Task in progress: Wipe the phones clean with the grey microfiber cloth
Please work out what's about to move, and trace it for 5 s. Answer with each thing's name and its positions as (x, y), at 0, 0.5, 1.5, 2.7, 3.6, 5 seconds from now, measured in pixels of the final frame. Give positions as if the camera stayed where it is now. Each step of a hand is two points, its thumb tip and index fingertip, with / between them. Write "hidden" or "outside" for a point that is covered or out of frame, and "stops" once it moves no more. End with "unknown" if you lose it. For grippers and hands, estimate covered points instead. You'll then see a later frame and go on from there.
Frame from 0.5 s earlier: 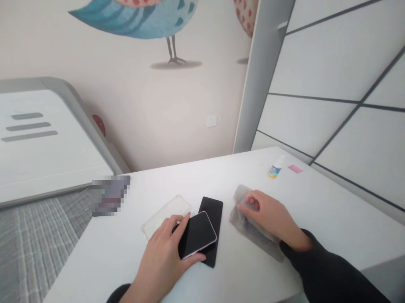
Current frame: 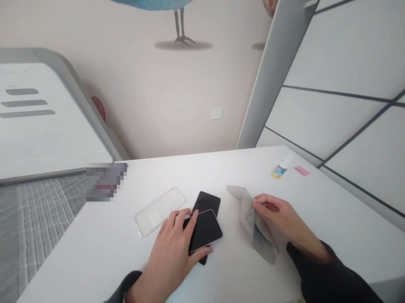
smartphone with lilac edges: (201, 231) (190, 245) (198, 254) (199, 259) (239, 272) (213, 274)
grey microfiber cloth: (254, 222) (247, 225) (247, 229) (191, 257) (227, 274) (226, 271)
left hand: (206, 247)/(198, 212) (183, 264)/(172, 229) (194, 278)/(181, 241) (189, 278)/(179, 255) (208, 287)/(209, 268) outside/(187, 251)
right hand: (251, 203)/(255, 211) (248, 204)/(261, 216) (271, 207)/(288, 220) outside/(188, 233) outside/(212, 275) outside/(205, 264)

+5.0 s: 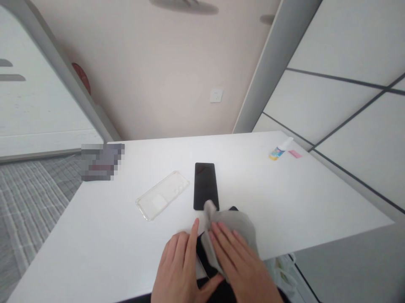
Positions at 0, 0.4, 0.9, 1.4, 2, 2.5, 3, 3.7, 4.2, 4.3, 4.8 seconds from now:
smartphone with lilac edges: (219, 239) (217, 243) (223, 223) (214, 235) (220, 224) (211, 228) (223, 221) (213, 230) (219, 222) (219, 221) (225, 222)
grey microfiber cloth: (231, 236) (228, 230) (216, 226) (224, 227) (217, 236) (241, 228) (211, 226) (236, 229) (216, 237) stops
left hand: (213, 263)/(195, 221) (209, 258)/(199, 212) (202, 254)/(193, 208) (203, 265)/(191, 213) (201, 260)/(187, 216) (205, 254)/(188, 214) (199, 257)/(189, 216) (205, 260)/(190, 213) (189, 257)/(190, 208) (188, 256)/(188, 209) (201, 264)/(218, 247)
right hand: (216, 270)/(211, 231) (211, 280)/(213, 218) (204, 284)/(202, 227) (206, 296)/(204, 223) outside/(196, 249) (244, 294)/(240, 216) outside/(194, 229) (233, 290)/(229, 221) outside/(197, 245) outside/(195, 247) (240, 225)/(223, 203)

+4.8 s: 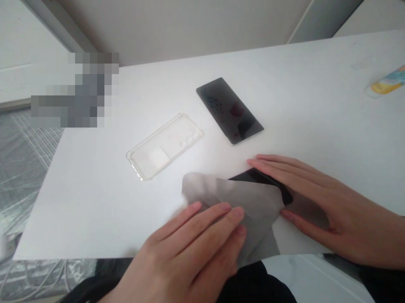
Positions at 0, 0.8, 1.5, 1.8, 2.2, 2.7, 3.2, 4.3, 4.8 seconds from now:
grey microfiber cloth: (234, 215) (217, 207) (245, 203) (199, 211) (200, 211) (248, 208) (250, 208) (217, 204) (235, 203)
left hand: (210, 251)/(239, 229) (219, 221)/(244, 194) (257, 216)/(282, 192) (198, 222)/(227, 199) (204, 228)/(229, 200) (261, 220)/(279, 205) (254, 218)/(281, 192) (213, 214)/(242, 188) (232, 215)/(263, 190)
right hand: (280, 202)/(255, 166) (275, 211)/(244, 164) (277, 207)/(241, 154) (274, 209)/(241, 155) (272, 214)/(236, 156) (269, 213)/(235, 154) (273, 200)/(238, 152) (273, 223)/(258, 172) (270, 225)/(264, 166)

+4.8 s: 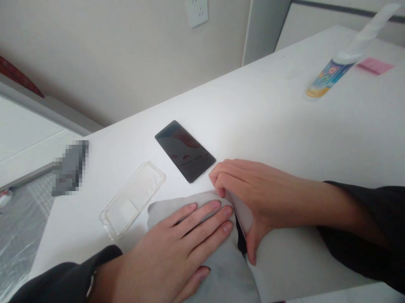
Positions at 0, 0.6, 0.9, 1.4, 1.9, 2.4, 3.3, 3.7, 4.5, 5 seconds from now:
smartphone with lilac edges: (225, 234) (199, 236) (199, 236) (199, 236) (199, 236) (199, 236) (188, 249) (188, 246) (172, 249) (175, 245)
grey microfiber cloth: (206, 248) (218, 237) (216, 243) (212, 257) (208, 272) (161, 274) (159, 269) (158, 268) (192, 247) (184, 248)
left hand: (207, 261)/(231, 227) (256, 290)/(281, 254) outside/(320, 286) unknown
right hand: (239, 272)/(223, 203) outside/(196, 215) outside/(175, 241) outside/(143, 241) outside/(142, 229) (219, 282)/(186, 210) (210, 282)/(186, 221) (215, 271)/(188, 215) (207, 268)/(183, 219) (220, 268)/(187, 220)

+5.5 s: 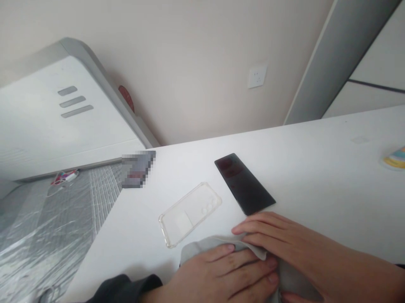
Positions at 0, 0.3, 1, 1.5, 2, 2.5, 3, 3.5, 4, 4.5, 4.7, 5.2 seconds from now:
smartphone with lilac edges: hidden hidden hidden hidden hidden (229, 277) (239, 274) (237, 282) (238, 284) (239, 285) (237, 285) (242, 284)
grey microfiber cloth: (231, 268) (240, 276) (246, 302) (241, 302) (242, 301) outside outside outside (236, 298) outside outside (215, 302)
left hand: outside/(275, 281) outside/(270, 273) outside/(266, 270) (209, 285)/(241, 254) outside/(245, 276) outside/(276, 283) outside/(262, 289) outside/(232, 293) outside/(270, 284) outside/(242, 285) outside/(222, 293) outside
right hand: (281, 293)/(236, 241) outside/(236, 244) (283, 292)/(239, 242) (271, 294)/(235, 244) (266, 299)/(236, 245) (283, 275)/(240, 240) (270, 283)/(249, 251) outside/(250, 257) outside/(237, 240) outside/(247, 253) outside/(249, 258) outside/(245, 256)

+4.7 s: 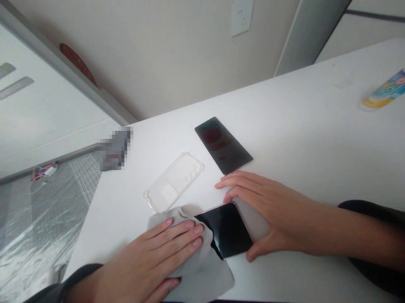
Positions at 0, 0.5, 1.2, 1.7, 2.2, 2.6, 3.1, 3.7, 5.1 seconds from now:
smartphone with lilac edges: (218, 233) (222, 232) (221, 234) (220, 236) (225, 234) (225, 235) (224, 237) (230, 237) (215, 244)
grey microfiber cloth: (189, 257) (201, 249) (226, 242) (191, 247) (203, 246) (224, 244) (208, 252) (218, 243) (167, 266)
left hand: (174, 269)/(204, 242) (190, 278)/(223, 247) (226, 267)/(254, 233) (188, 277)/(211, 244) (204, 281)/(228, 246) (228, 260)/(247, 221) (201, 267)/(220, 230) (222, 276)/(238, 224) outside/(183, 262)
right hand: (245, 269)/(228, 211) (238, 260)/(225, 211) (239, 247)/(219, 203) (240, 255)/(225, 209) (241, 259)/(222, 207) (243, 252)/(220, 201) (242, 258)/(226, 209) (242, 258)/(221, 203) (246, 269)/(225, 210)

